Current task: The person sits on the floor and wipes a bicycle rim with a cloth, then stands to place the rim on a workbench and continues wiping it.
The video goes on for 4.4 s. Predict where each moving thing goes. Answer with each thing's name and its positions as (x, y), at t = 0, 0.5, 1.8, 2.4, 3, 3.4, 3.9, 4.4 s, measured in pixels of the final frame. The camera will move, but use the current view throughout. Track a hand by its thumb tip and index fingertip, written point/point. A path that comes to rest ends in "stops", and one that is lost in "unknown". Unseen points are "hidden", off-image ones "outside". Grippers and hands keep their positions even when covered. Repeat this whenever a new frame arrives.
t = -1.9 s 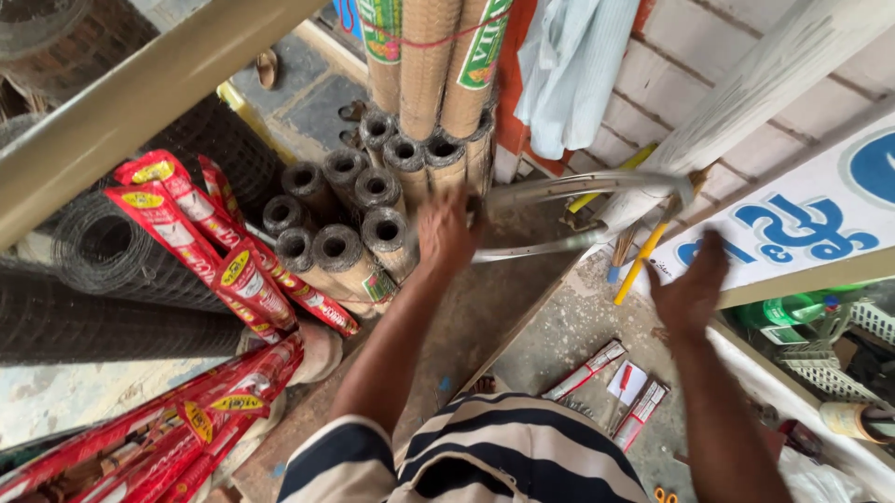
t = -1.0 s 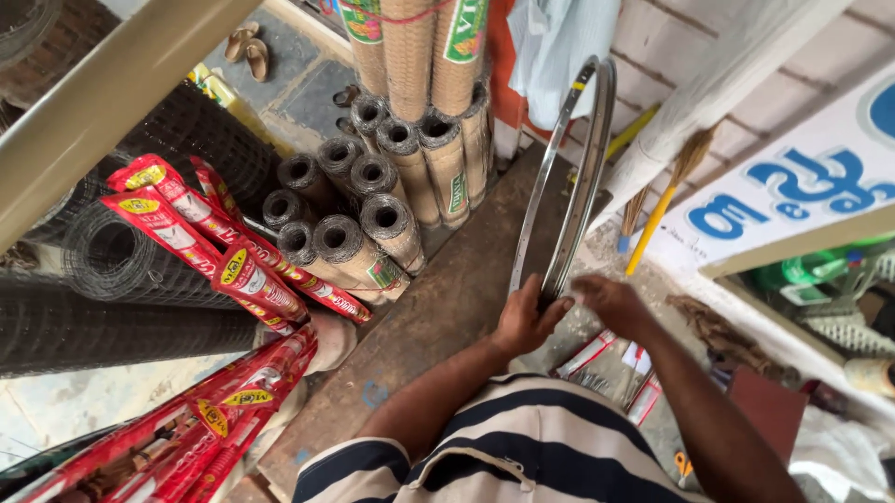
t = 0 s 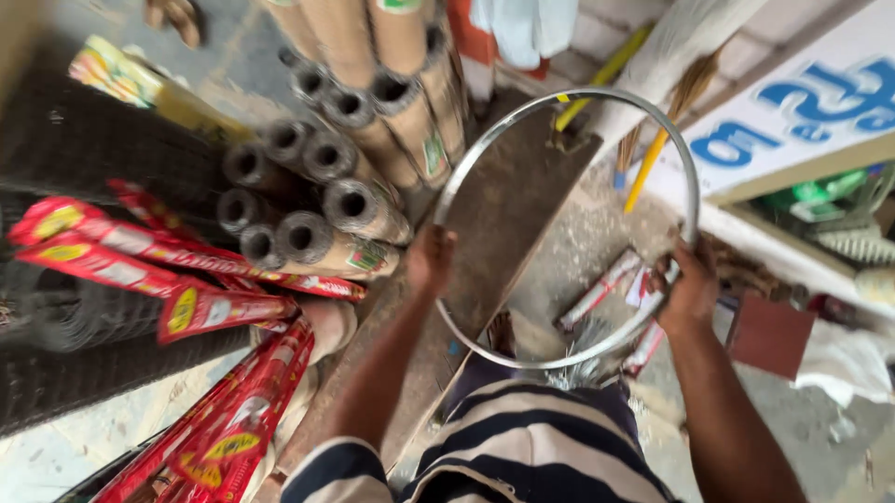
silver metal bicycle rim: (566, 228) (515, 263) (511, 267) (510, 267) (573, 256) (521, 214) (488, 225) (490, 223)
left hand: (452, 236)/(443, 232) (429, 204)/(415, 199) (408, 219)/(400, 229) (409, 219)/(402, 228) (504, 276)/(504, 272) (581, 294)/(566, 297) (517, 204)/(518, 202) (521, 244)/(513, 236)
right hand: (677, 247)/(678, 228) (626, 312)/(613, 309) (607, 302)/(612, 316) (603, 299)/(599, 313) (695, 257)/(691, 259) (610, 187)/(592, 165) (500, 352)/(511, 349) (502, 358)/(519, 353)

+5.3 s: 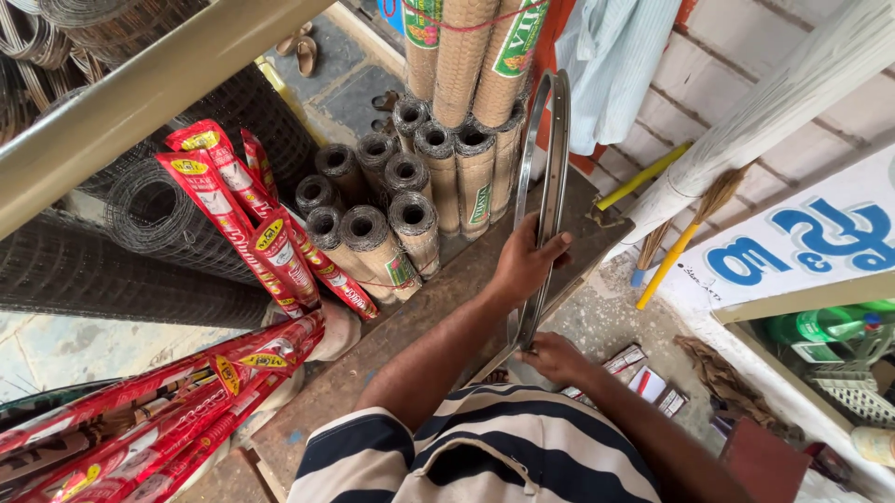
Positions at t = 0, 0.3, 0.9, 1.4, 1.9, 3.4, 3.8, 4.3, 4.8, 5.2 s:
silver metal bicycle rim: (540, 212) (536, 210) (530, 204) (526, 203) (527, 202) (522, 207) (511, 207) (551, 206) (546, 215) (575, 215)
left hand: (570, 234)/(560, 230) (563, 237)/(554, 234) (560, 239)/(551, 236) (551, 242)/(543, 239) (549, 237)/(543, 239) (514, 291)/(516, 267) (508, 302)/(507, 268) (429, 224)/(445, 201) (575, 215)/(567, 207) (606, 216)/(600, 208)
right hand: (510, 358)/(516, 351) (531, 319)/(536, 317) (530, 331)/(538, 324) (520, 322)/(531, 320) (511, 339)/(519, 340) (529, 276)/(532, 286) (519, 272)/(518, 277) (629, 238)/(680, 201) (565, 332)/(574, 318) (543, 355)/(542, 350)

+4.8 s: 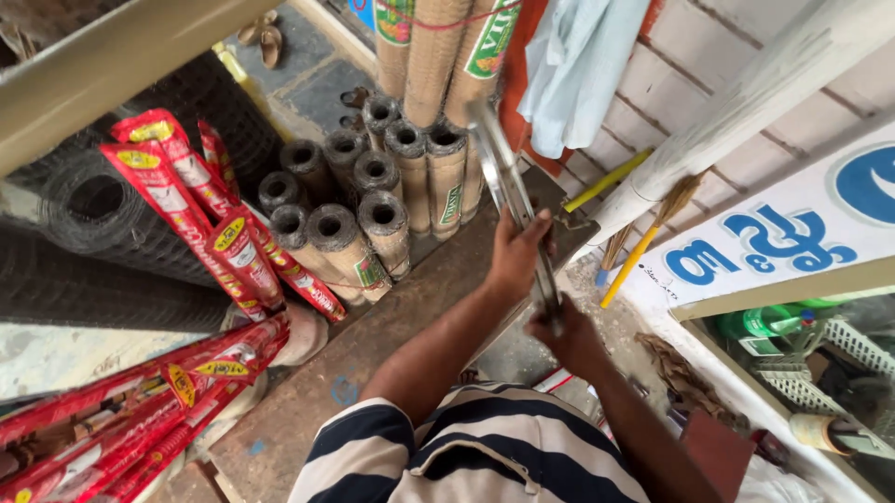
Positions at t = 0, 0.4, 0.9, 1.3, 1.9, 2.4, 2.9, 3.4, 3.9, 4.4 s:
silver metal bicycle rim: (517, 217) (546, 217) (558, 215) (554, 212) (566, 216) (563, 224) (533, 326) (500, 316) stops
left hand: (547, 217)/(539, 209) (577, 218)/(571, 210) (579, 257)/(571, 248) (573, 251)/(567, 244) (539, 338)/(531, 324) (526, 347)/(527, 333) (449, 263)/(433, 243) (431, 241)/(417, 247) (430, 242)/(417, 250) (424, 250)/(410, 255)
right hand: (535, 332)/(544, 318) (514, 355)/(512, 350) (512, 353)/(514, 353) (521, 337)/(525, 347) (585, 273)/(580, 269) (574, 202)/(607, 174) (631, 386)/(617, 389) (579, 377)/(579, 393) (575, 372)/(569, 385) (575, 372)/(576, 394)

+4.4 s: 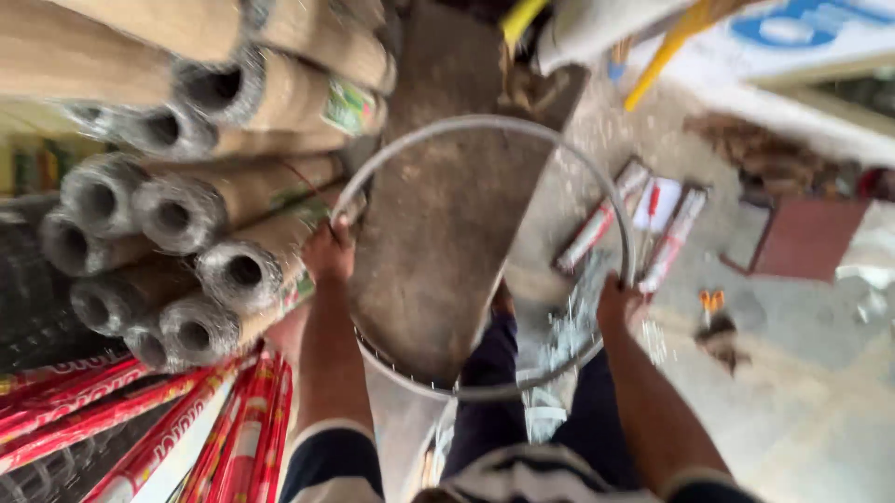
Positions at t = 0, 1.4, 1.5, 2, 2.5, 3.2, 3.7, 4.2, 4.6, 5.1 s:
silver metal bicycle rim: (481, 257) (502, 272) (521, 277) (534, 314) (536, 433) (506, 385) (519, 359) (514, 374) (503, 336) (486, 404)
left hand: (346, 225)/(336, 236) (370, 247)/(334, 232) (428, 288)/(415, 271) outside outside/(597, 502) outside/(567, 462) outside/(568, 451) outside/(577, 479) outside/(567, 463) outside/(539, 468)
right hand: (611, 278)/(619, 298) (640, 264)/(648, 277) (677, 278)/(680, 282) (550, 324)/(548, 285) (548, 472)/(540, 444) (535, 477)/(539, 442) (535, 452)/(539, 410) (541, 452)/(543, 419) (528, 422)/(532, 395) (528, 473)/(537, 444)

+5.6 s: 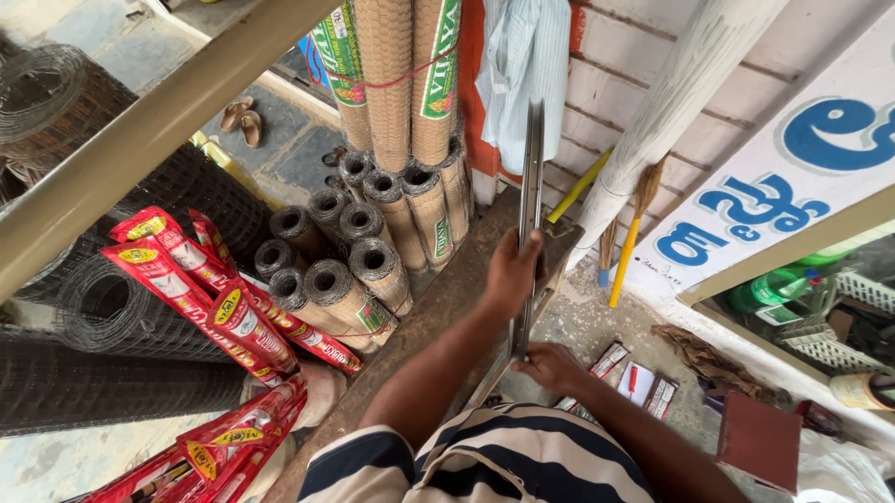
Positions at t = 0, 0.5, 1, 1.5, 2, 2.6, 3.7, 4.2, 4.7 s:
silver metal bicycle rim: (529, 232) (532, 225) (537, 244) (537, 327) (501, 336) (496, 340) (499, 331) (564, 284) (506, 236)
left hand: (533, 242)/(537, 249) (531, 352)/(526, 336) (535, 389)/(529, 360) (443, 299)/(423, 284) (421, 280)/(408, 288) (419, 284)/(408, 293) (417, 283)/(407, 294) (498, 324)/(508, 319) (531, 260)/(527, 270)
right hand: (513, 365)/(518, 363) (568, 292)/(565, 284) (521, 215)/(559, 173) (643, 347)/(643, 339) (594, 364)/(600, 384) (582, 367)/(588, 384) (592, 359)/(600, 377) (654, 282)/(649, 266) (508, 351)/(507, 345)

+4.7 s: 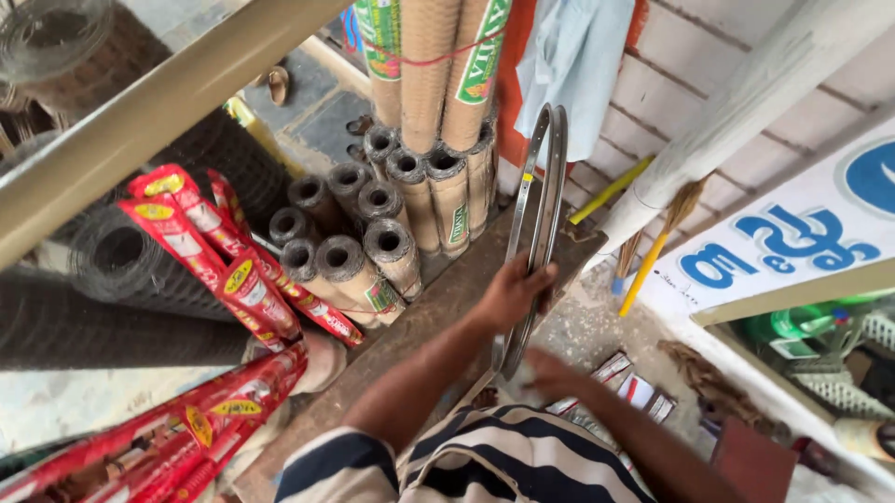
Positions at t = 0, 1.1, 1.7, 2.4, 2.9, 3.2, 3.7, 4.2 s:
silver metal bicycle rim: (531, 240) (525, 232) (520, 230) (519, 227) (517, 227) stops
left hand: (555, 269)/(549, 279) (552, 267)/(542, 257) (543, 267)/(537, 259) (541, 271)/(535, 261) (540, 270)/(535, 257) (538, 270)/(532, 259) stops
right hand: (515, 352)/(514, 346) (497, 374)/(502, 366) (501, 368)/(508, 370) (517, 340)/(522, 341) (516, 343)/(521, 341) (497, 364)/(510, 368) (494, 363)/(503, 364) (495, 362)/(511, 365)

